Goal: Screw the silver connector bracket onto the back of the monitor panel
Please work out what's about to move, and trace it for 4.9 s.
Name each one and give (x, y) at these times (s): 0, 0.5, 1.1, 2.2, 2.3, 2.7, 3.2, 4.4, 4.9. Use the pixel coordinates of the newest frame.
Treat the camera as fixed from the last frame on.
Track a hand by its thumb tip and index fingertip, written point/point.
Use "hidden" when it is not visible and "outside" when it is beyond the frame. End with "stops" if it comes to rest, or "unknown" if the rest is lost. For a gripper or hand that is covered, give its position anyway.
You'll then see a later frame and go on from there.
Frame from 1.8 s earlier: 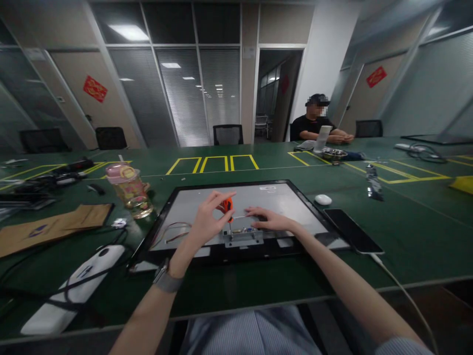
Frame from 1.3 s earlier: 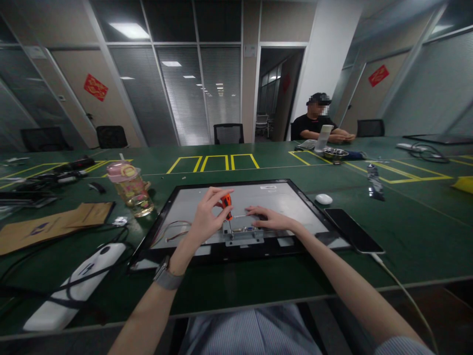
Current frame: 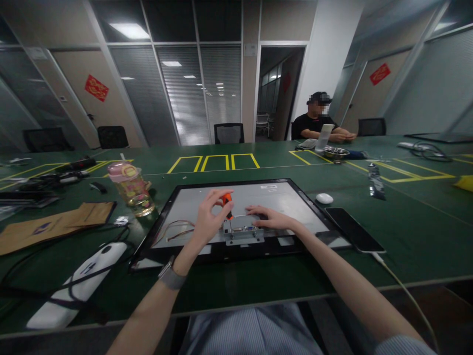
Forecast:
orange and black screwdriver: (229, 213) (227, 213) (226, 213) (241, 212) (241, 212) (244, 213) (250, 213) stops
left hand: (230, 202)/(233, 194) (229, 201)/(231, 195) (223, 198)/(232, 192) (239, 209)/(237, 195) (240, 209)/(237, 195) (242, 208)/(242, 196) (247, 197)/(257, 193) (242, 198)/(252, 194) (246, 201)/(253, 197)

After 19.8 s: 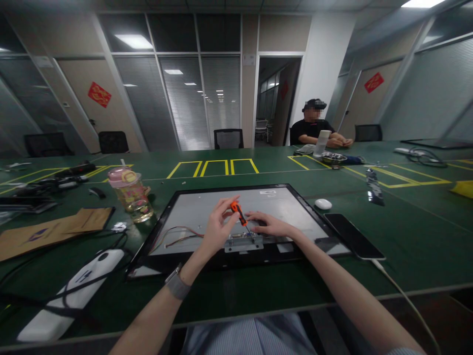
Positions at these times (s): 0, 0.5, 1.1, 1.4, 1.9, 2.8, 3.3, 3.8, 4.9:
orange and black screwdriver: (242, 218) (241, 217) (223, 216) stops
left hand: (238, 213)/(240, 198) (238, 212)/(239, 196) (224, 202)/(218, 191) (227, 206)/(222, 195) (228, 210)/(228, 199) (217, 200)/(225, 196) (228, 206)/(228, 200) (224, 204)/(226, 199) (221, 201)/(226, 197)

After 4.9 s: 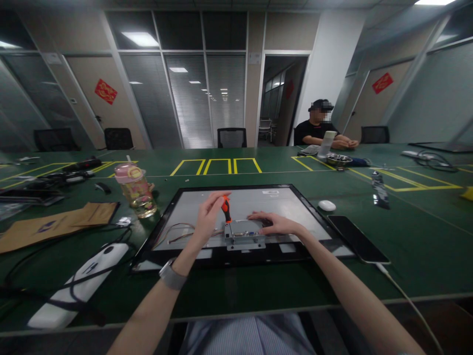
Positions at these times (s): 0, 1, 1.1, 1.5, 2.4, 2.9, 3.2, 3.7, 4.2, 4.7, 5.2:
left hand: (224, 199)/(229, 195) (223, 202)/(232, 198) (225, 202)/(232, 198) (226, 202)/(231, 197) (230, 205)/(232, 199) (230, 206)/(233, 199) (231, 207)/(234, 199) (230, 207)/(234, 199) (228, 205)/(233, 197) (224, 204)/(231, 196) (228, 207)/(233, 199)

